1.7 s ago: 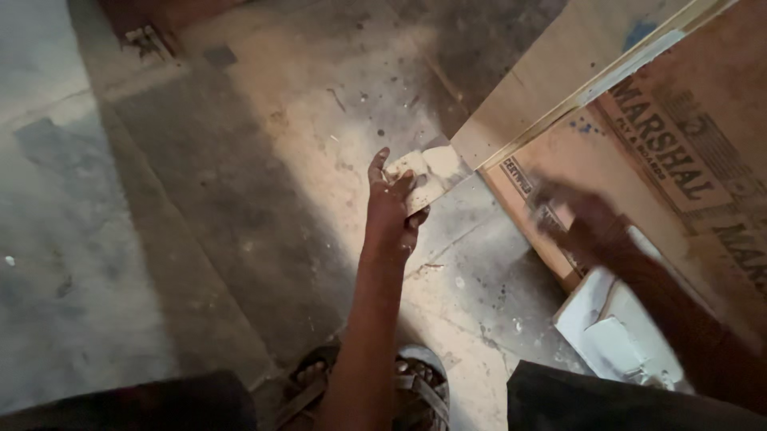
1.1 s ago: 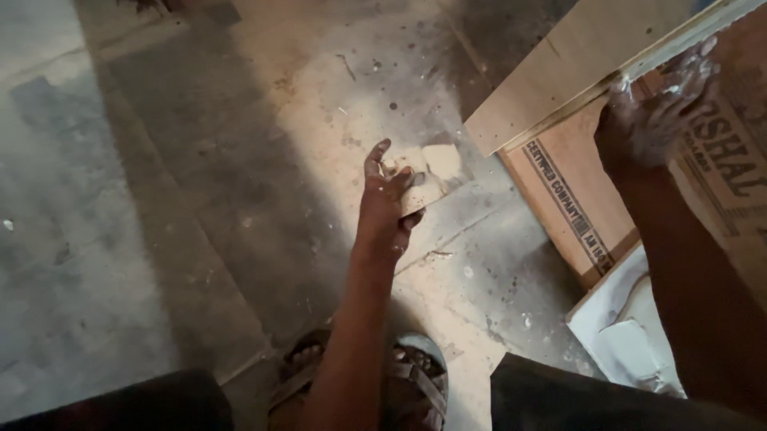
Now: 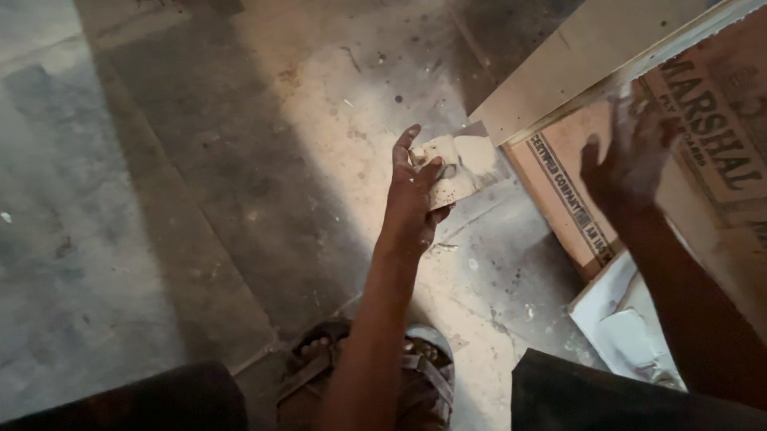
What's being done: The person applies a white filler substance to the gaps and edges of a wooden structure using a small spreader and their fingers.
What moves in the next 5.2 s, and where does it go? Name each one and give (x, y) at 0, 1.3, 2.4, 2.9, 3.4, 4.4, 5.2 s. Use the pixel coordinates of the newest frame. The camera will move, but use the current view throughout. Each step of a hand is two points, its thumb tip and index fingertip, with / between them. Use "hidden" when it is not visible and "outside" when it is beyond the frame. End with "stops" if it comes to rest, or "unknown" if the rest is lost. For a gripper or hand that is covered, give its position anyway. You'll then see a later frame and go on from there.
putty-covered metal spreader blade: (459, 166) (468, 170) (467, 181) (448, 167) (426, 114) (464, 203) (466, 194)
left hand: (439, 161)/(417, 128) (451, 166)/(431, 131) (451, 170)/(427, 126) (431, 158)/(401, 121) (412, 132)/(365, 85) (451, 191)/(444, 140) (457, 205)/(445, 152)
right hand: (595, 137)/(621, 96) (635, 121)/(677, 63) (527, 245)/(511, 206) (604, 124)/(627, 78) (589, 166)/(603, 135) (487, 276)/(485, 220) (497, 284)/(487, 251)

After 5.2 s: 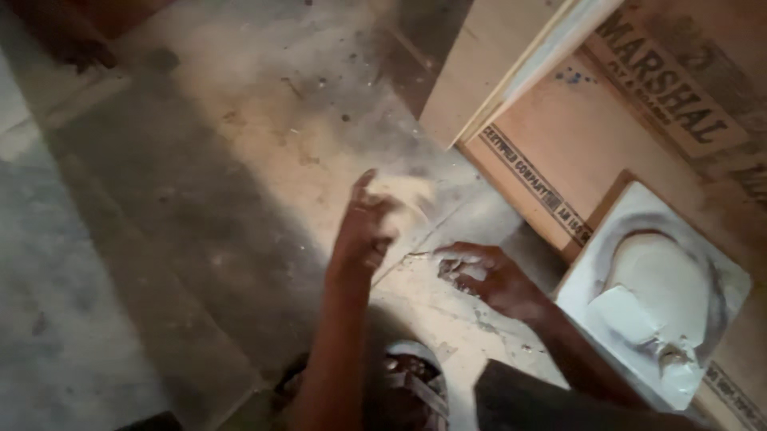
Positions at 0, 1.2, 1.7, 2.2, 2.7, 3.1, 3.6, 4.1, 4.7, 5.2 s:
putty-covered metal spreader blade: (401, 201) (392, 166) (403, 172) (408, 176) (405, 183) (407, 183) (414, 184) (424, 206) (382, 173) (376, 179)
left hand: (394, 213)/(374, 166) (379, 165)/(360, 126) (389, 165)/(369, 126) (392, 167)/(377, 126) (392, 173)/(370, 134) (394, 176)/(373, 136) (401, 182)/(378, 137) (414, 195)/(401, 140) (368, 173)/(343, 141) (363, 176)/(332, 143)
right hand: (447, 281)/(431, 251) (417, 92)/(446, 81) (453, 148)/(418, 127) (451, 163)/(412, 142) (398, 157)/(411, 135) (446, 119)/(429, 108) (416, 131)/(420, 117) (445, 221)/(442, 176) (474, 181)/(477, 156) (455, 132)/(440, 119)

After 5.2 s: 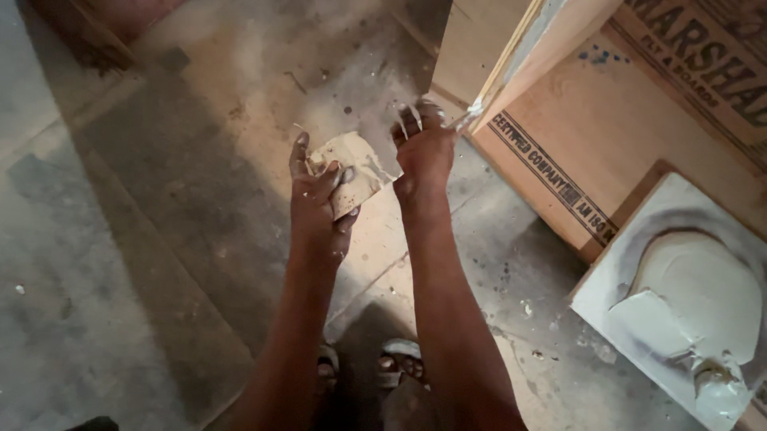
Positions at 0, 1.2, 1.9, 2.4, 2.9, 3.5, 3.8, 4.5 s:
putty-covered metal spreader blade: (354, 169) (358, 174) (362, 175) (366, 179) (364, 187) (372, 181) (367, 179) (371, 191)
left hand: (336, 165)/(307, 133) (342, 174)/(314, 139) (346, 177)/(325, 137) (344, 180)/(325, 142) (348, 182)/(324, 145) (355, 178)/(330, 141) (349, 176)/(326, 139) (360, 181)/(349, 133)
right hand: (446, 114)/(431, 101) (435, 133)/(425, 125) (453, 144)/(424, 127) (396, 141)/(451, 114) (457, 103)/(440, 103) (438, 107)/(422, 90) (395, 158)/(435, 123) (471, 203)/(463, 220)

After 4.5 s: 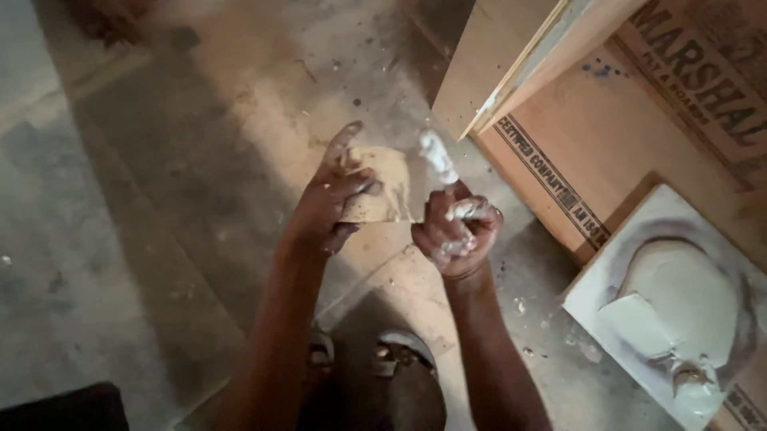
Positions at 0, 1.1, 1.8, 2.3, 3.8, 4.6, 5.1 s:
putty-covered metal spreader blade: (380, 186) (411, 197) (415, 202) (415, 215) (356, 171) (369, 176) (364, 171)
left hand: (371, 174)/(361, 126) (396, 183)/(385, 135) (401, 190)/(392, 131) (404, 200)/(399, 137) (341, 169)/(317, 124) (353, 174)/(327, 128) (351, 168)/(326, 119)
right hand: (482, 203)/(474, 219) (430, 219)/(456, 153) (508, 231)/(475, 191) (473, 228)/(478, 186) (449, 138)/(442, 145) (449, 137)/(438, 135) (459, 122)/(456, 127)

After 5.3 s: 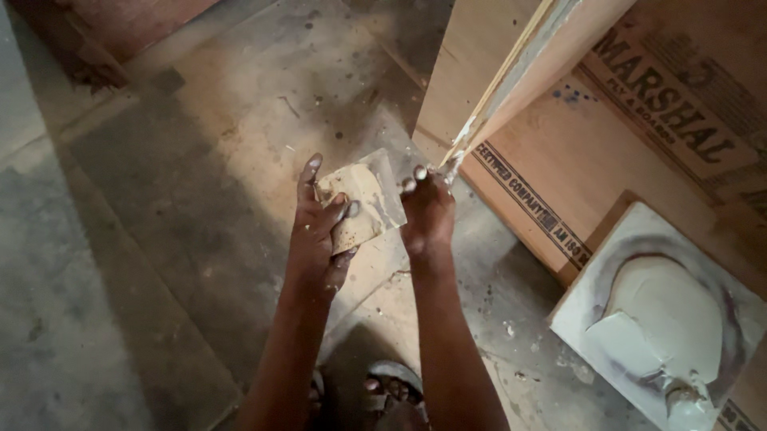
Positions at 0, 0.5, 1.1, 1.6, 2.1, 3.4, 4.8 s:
right hand: (436, 170)/(432, 166) (406, 200)/(437, 174) (426, 148)/(437, 153) (397, 134)/(390, 128) (433, 148)/(419, 138) (448, 133)/(442, 139) (436, 154)/(429, 156)

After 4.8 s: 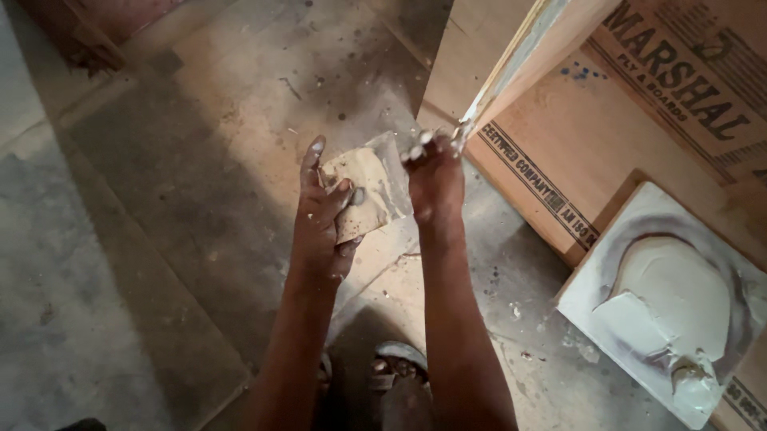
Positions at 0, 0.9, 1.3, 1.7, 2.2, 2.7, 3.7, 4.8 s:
putty-covered metal spreader blade: (366, 188) (367, 187) (378, 191) (390, 202) (389, 192) (417, 208) (349, 165) (346, 166)
left hand: (352, 186)/(326, 138) (352, 184)/(326, 137) (362, 184)/(337, 137) (375, 188)/(353, 126) (380, 180)/(356, 115) (406, 190)/(401, 120) (324, 163)/(302, 112) (318, 161)/(294, 101)
right hand: (438, 133)/(431, 135) (409, 129)/(408, 123) (409, 199)/(453, 140) (426, 234)/(414, 179) (465, 242)/(450, 206) (448, 258)/(424, 215) (423, 75)/(405, 68) (460, 59)/(443, 82)

